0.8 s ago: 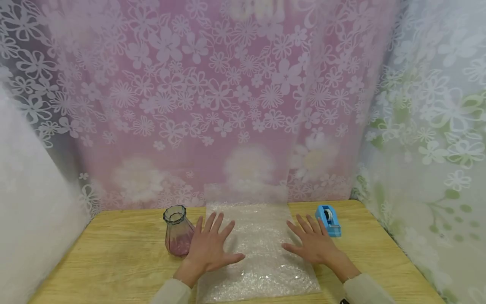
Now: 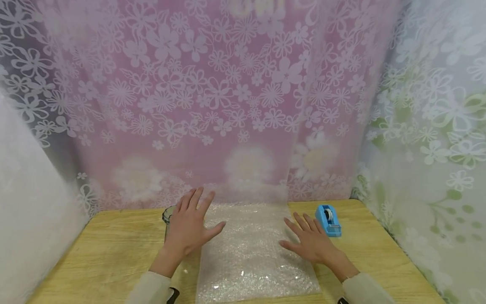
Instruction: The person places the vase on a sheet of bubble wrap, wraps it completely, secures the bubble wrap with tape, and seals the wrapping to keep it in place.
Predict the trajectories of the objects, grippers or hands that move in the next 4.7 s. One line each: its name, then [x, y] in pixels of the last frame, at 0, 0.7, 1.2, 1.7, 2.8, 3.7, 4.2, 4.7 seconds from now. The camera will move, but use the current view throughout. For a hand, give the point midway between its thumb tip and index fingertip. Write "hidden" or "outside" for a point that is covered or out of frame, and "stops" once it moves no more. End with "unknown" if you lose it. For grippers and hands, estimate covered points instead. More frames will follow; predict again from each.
left hand: [224, 207] [186, 194] [178, 207] [181, 222] [186, 232] stops

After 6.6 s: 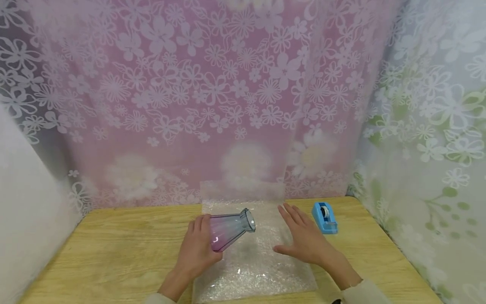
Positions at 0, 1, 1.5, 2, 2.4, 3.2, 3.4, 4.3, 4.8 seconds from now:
pink and blue glass vase: [228, 230] [241, 237] [248, 238] [252, 238] [255, 243] [257, 251] [258, 254] [260, 268] [260, 269]
left hand: [221, 233] [234, 236] [240, 238] [244, 238] [244, 242] [248, 252] [249, 254] [253, 270] [253, 270]
right hand: [281, 226] [255, 233] [252, 238] [256, 235] [262, 241] [261, 252] [259, 254] [256, 269] [257, 270]

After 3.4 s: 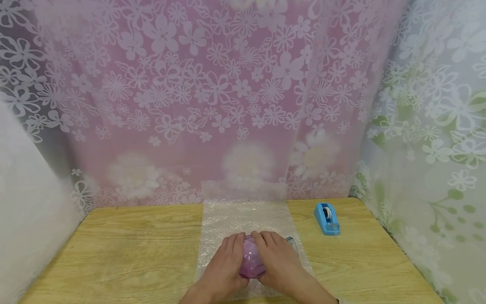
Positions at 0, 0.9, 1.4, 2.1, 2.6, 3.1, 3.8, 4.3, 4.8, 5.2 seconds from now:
pink and blue glass vase: [260, 255] [261, 269] [261, 270] [261, 269] [261, 268] [260, 266] [259, 265] stops
left hand: [250, 254] [254, 271] [254, 270] [252, 269] [254, 268] [253, 267] [253, 264] [255, 266] [253, 263] [250, 263]
right hand: [260, 255] [258, 270] [258, 271] [257, 268] [260, 270] [257, 268] [258, 265] stops

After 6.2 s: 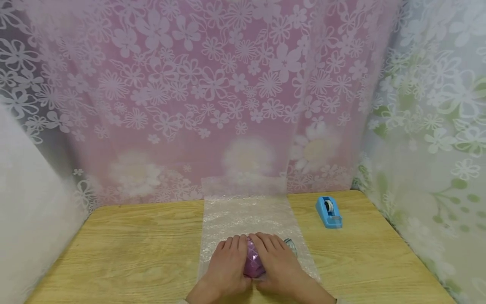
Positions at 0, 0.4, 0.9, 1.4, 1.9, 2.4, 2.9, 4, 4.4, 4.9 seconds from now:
pink and blue glass vase: [260, 256] [260, 255] [259, 254] [259, 256] [259, 260] [260, 266] [260, 266] [260, 262] stops
left hand: [252, 256] [252, 255] [253, 256] [254, 259] [254, 264] [257, 275] [257, 274] [259, 265] stops
right hand: [257, 257] [256, 255] [258, 254] [259, 256] [260, 261] [261, 270] [261, 272] [259, 263] [258, 263] [257, 267]

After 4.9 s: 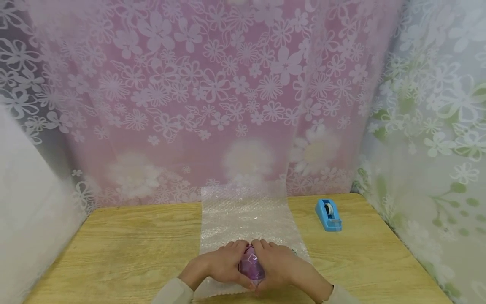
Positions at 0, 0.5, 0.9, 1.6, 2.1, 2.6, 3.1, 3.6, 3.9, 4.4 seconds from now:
left hand: [258, 266] [257, 257] [255, 259] [256, 259] [259, 262] [260, 258] [259, 254] [259, 251] [257, 250] [256, 248]
right hand: [257, 270] [257, 267] [258, 267] [258, 268] [260, 268] [258, 266] [261, 259] [262, 257] [261, 262] [260, 263]

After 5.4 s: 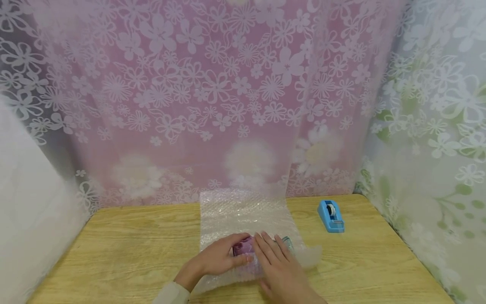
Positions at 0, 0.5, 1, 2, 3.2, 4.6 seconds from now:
pink and blue glass vase: [257, 252] [258, 251] [257, 252] [260, 251] [259, 253] [261, 271]
bubble wrap sheet: [249, 238] [249, 238] [248, 238] [248, 238] [248, 236] [251, 249]
left hand: [256, 244] [258, 244] [257, 244] [257, 243] [249, 247] [256, 272]
right hand: [261, 260] [261, 260] [260, 257] [258, 251] [258, 240] [258, 270]

